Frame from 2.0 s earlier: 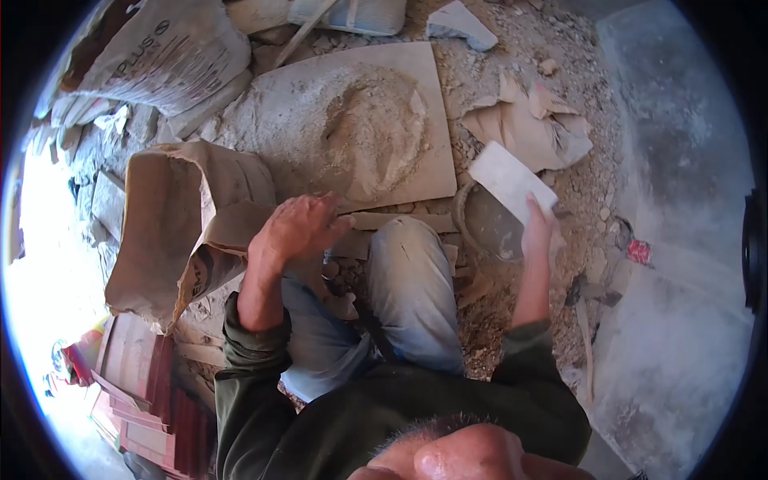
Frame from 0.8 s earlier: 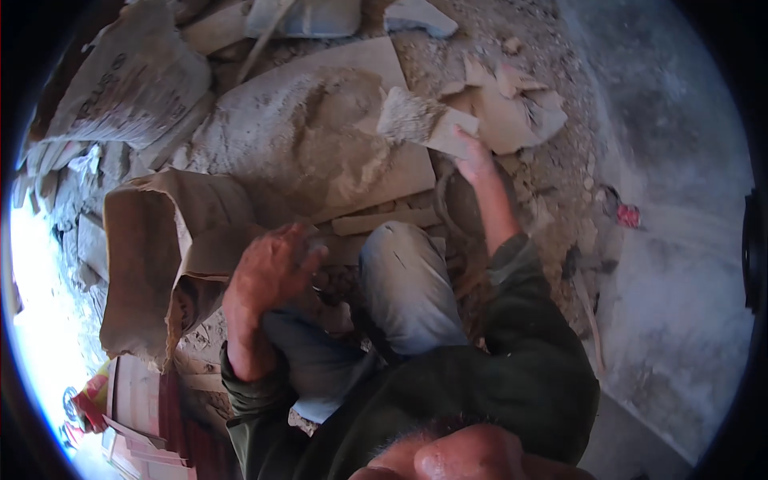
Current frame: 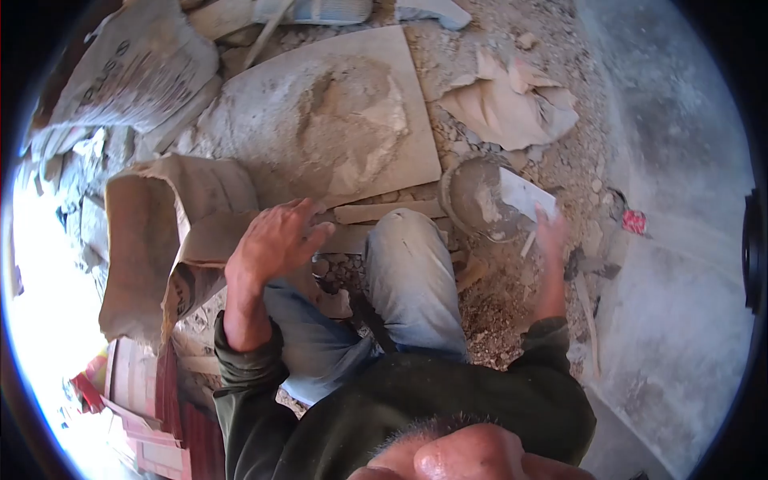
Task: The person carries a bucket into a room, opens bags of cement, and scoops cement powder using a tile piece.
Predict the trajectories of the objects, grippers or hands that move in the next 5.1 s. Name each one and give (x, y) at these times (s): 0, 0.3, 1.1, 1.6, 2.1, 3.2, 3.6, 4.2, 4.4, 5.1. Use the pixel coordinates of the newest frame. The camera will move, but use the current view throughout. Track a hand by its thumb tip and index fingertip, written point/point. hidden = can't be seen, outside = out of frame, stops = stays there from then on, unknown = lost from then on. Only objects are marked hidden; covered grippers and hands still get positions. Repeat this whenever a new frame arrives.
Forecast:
white rectangular tile piece: (526, 196) (490, 118) (332, 70) (294, 54) (324, 90) (361, 84) (383, 99) (406, 96) (492, 131) (499, 189)
left hand: (325, 228)/(312, 209) (314, 242)/(299, 225) (297, 316)/(280, 293) (296, 316)/(281, 294) (289, 315)/(274, 295) (302, 295)/(286, 273) (300, 302)/(283, 280) (308, 271)/(294, 253) (308, 260)/(299, 234) (327, 240)/(315, 218)
right hand: (540, 206)/(544, 203) (512, 125)/(515, 118) (336, 70)/(336, 63) (303, 48)/(300, 42) (331, 87)/(329, 81) (374, 81)/(379, 78) (384, 96)/(385, 93) (436, 95)/(432, 92) (519, 131)/(513, 124) (520, 190)/(520, 187)

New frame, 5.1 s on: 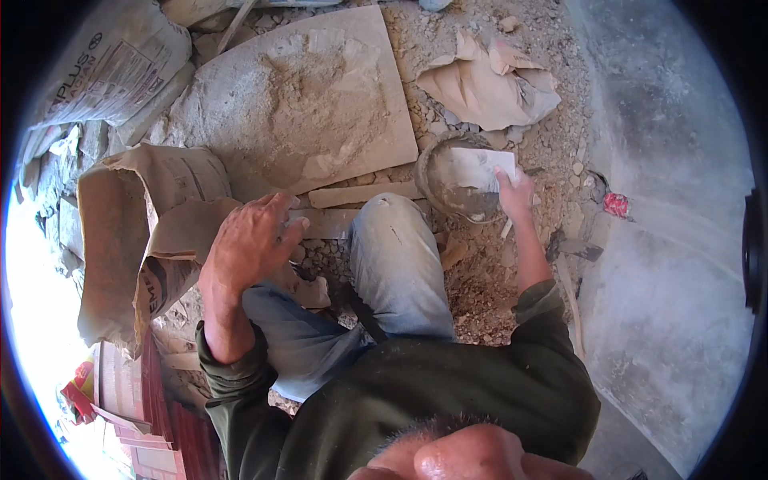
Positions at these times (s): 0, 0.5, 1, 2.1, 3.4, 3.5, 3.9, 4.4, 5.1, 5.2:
white rectangular tile piece: (479, 169) (423, 101) (332, 99) (507, 181) (322, 119) (327, 119) (432, 144) (477, 175) (404, 137) (380, 140)
left hand: (299, 225)/(285, 203) (283, 237)/(270, 219) (273, 277)/(258, 259) (293, 208)/(283, 189) (261, 240)/(255, 223) (265, 237)/(260, 219) (282, 219)/(277, 201) (294, 201)/(293, 181) (286, 212)/(277, 195) (282, 216)/(274, 198)
right hand: (500, 170)/(501, 167) (445, 100)/(448, 98) (333, 94)/(336, 100) (529, 188)/(529, 187) (330, 117)/(330, 120) (339, 118)/(337, 120) (464, 159)/(460, 152) (502, 182)/(501, 179) (431, 150)/(431, 147) (406, 148)/(407, 146)

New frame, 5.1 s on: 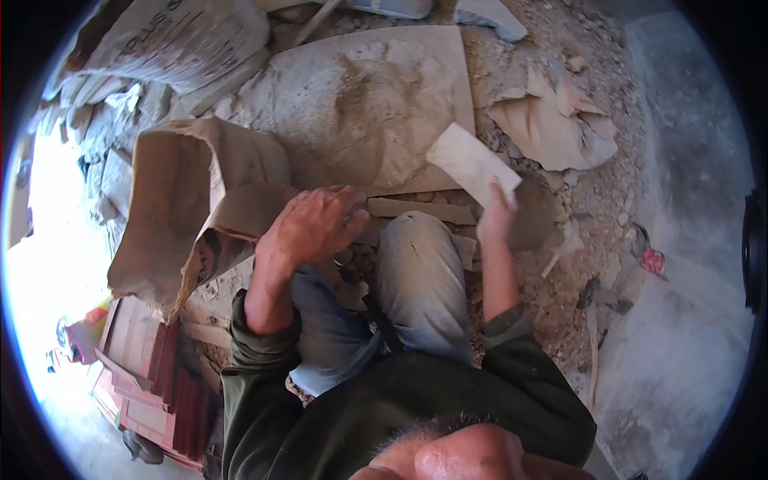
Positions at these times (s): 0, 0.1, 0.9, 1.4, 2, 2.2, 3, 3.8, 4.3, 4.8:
white rectangular tile piece: (473, 164) (449, 162) (392, 108) (539, 196) (564, 230) (573, 217) (375, 192) (433, 139) (555, 231) (535, 211)
left hand: (359, 216)/(352, 197) (354, 219)/(348, 199) (336, 246)/(329, 227) (355, 213)/(358, 194) (374, 206)/(370, 189) (366, 210)/(368, 194) (319, 259)/(312, 244) (327, 241)/(337, 222) (359, 221)/(360, 203) (369, 216)/(367, 195)
right hand: (497, 181)/(496, 178) (473, 175)/(473, 173) (406, 111)/(404, 109) (563, 214)/(559, 204) (586, 237)/(587, 234) (587, 228)/(594, 225) (386, 204)/(388, 198) (462, 160)/(457, 152) (576, 243)/(575, 237) (558, 215)/(556, 209)

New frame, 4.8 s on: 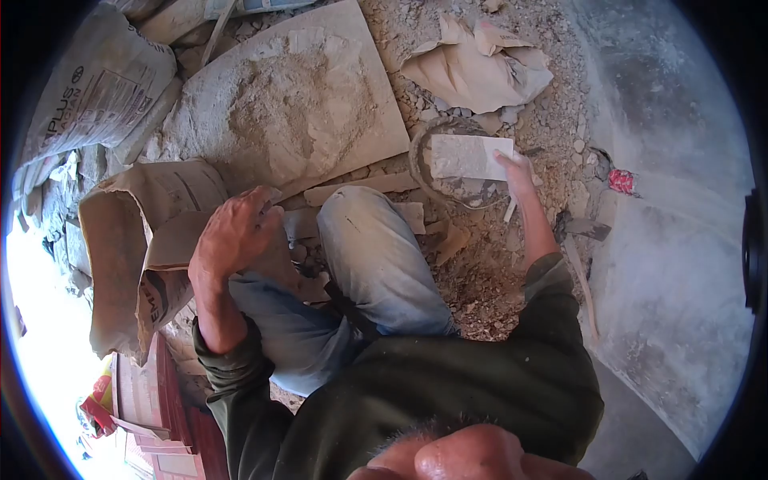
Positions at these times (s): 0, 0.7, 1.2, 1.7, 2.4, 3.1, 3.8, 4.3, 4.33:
white rectangular tile piece: (472, 157) (513, 167) (431, 91) (197, 79) (247, 91) (205, 126) (208, 81) (257, 63) (252, 57)
left hand: (273, 214)/(268, 195) (271, 211)/(267, 194) (269, 245)/(259, 226) (252, 303)/(241, 290) (239, 308)/(232, 295) (237, 315)/(226, 301) (243, 313)/(231, 299) stops
right hand: (496, 155)/(494, 150) (530, 172)/(534, 166) (456, 92)/(461, 88) (203, 70)/(198, 68) (258, 77)/(252, 79) (205, 119)/(211, 116) (215, 72)/(215, 73) (267, 57)/(265, 57) (262, 52)/(259, 52)

